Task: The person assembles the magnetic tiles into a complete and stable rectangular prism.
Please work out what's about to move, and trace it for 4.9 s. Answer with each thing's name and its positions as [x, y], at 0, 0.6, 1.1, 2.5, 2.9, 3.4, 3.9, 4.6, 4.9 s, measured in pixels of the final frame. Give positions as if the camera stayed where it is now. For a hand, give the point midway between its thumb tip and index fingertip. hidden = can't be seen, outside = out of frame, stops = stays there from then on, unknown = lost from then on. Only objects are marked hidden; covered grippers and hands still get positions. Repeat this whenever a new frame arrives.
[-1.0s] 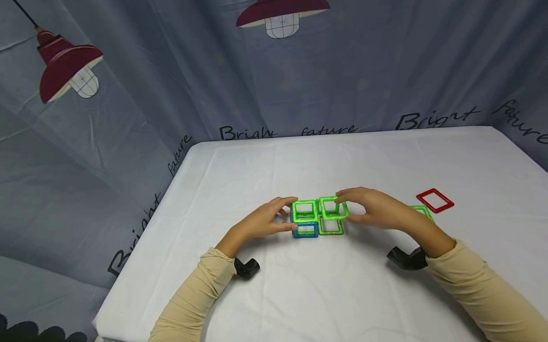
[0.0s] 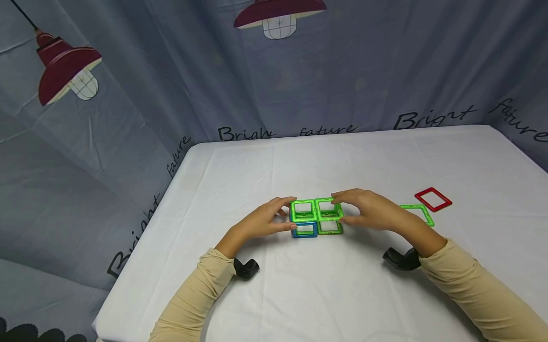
green square magnetic tile: [419, 214] [419, 214] [419, 214] [417, 216] [414, 217] [397, 213] [375, 206] [353, 212] [351, 212]
right hand: [343, 213] [343, 212] [346, 211] [414, 211] [411, 212] [392, 207] [371, 203] [351, 209] [348, 210]

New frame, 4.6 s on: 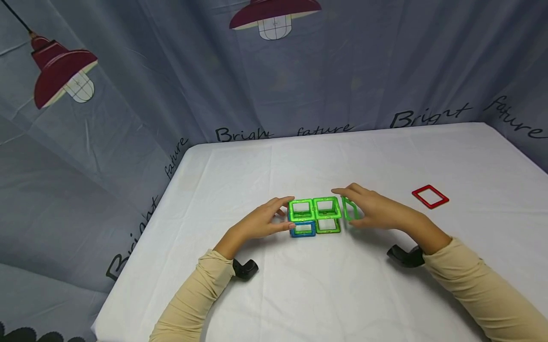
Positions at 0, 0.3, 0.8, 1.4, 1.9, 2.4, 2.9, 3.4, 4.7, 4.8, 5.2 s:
red square magnetic tile: [430, 197] [430, 197] [430, 197] [430, 197] [430, 197] [430, 197] [430, 197] [425, 200] [384, 208] [380, 210] [365, 221]
right hand: [348, 208] [345, 209] [344, 208] [344, 207] [353, 201] [402, 182] [420, 190] [417, 189] [388, 204] [386, 207] [373, 217]

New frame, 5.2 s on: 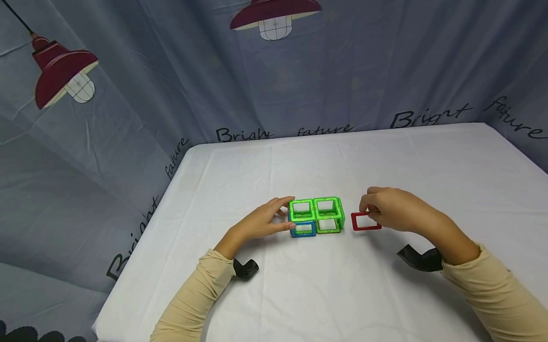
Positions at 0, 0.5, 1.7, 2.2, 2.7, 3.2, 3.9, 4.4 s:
red square magnetic tile: [366, 221] [335, 228] [328, 229] [328, 228] [327, 228] [329, 229] [329, 228] [330, 216]
right hand: [374, 217] [348, 226] [339, 226] [340, 225] [343, 224] [347, 223] [340, 212] [341, 202]

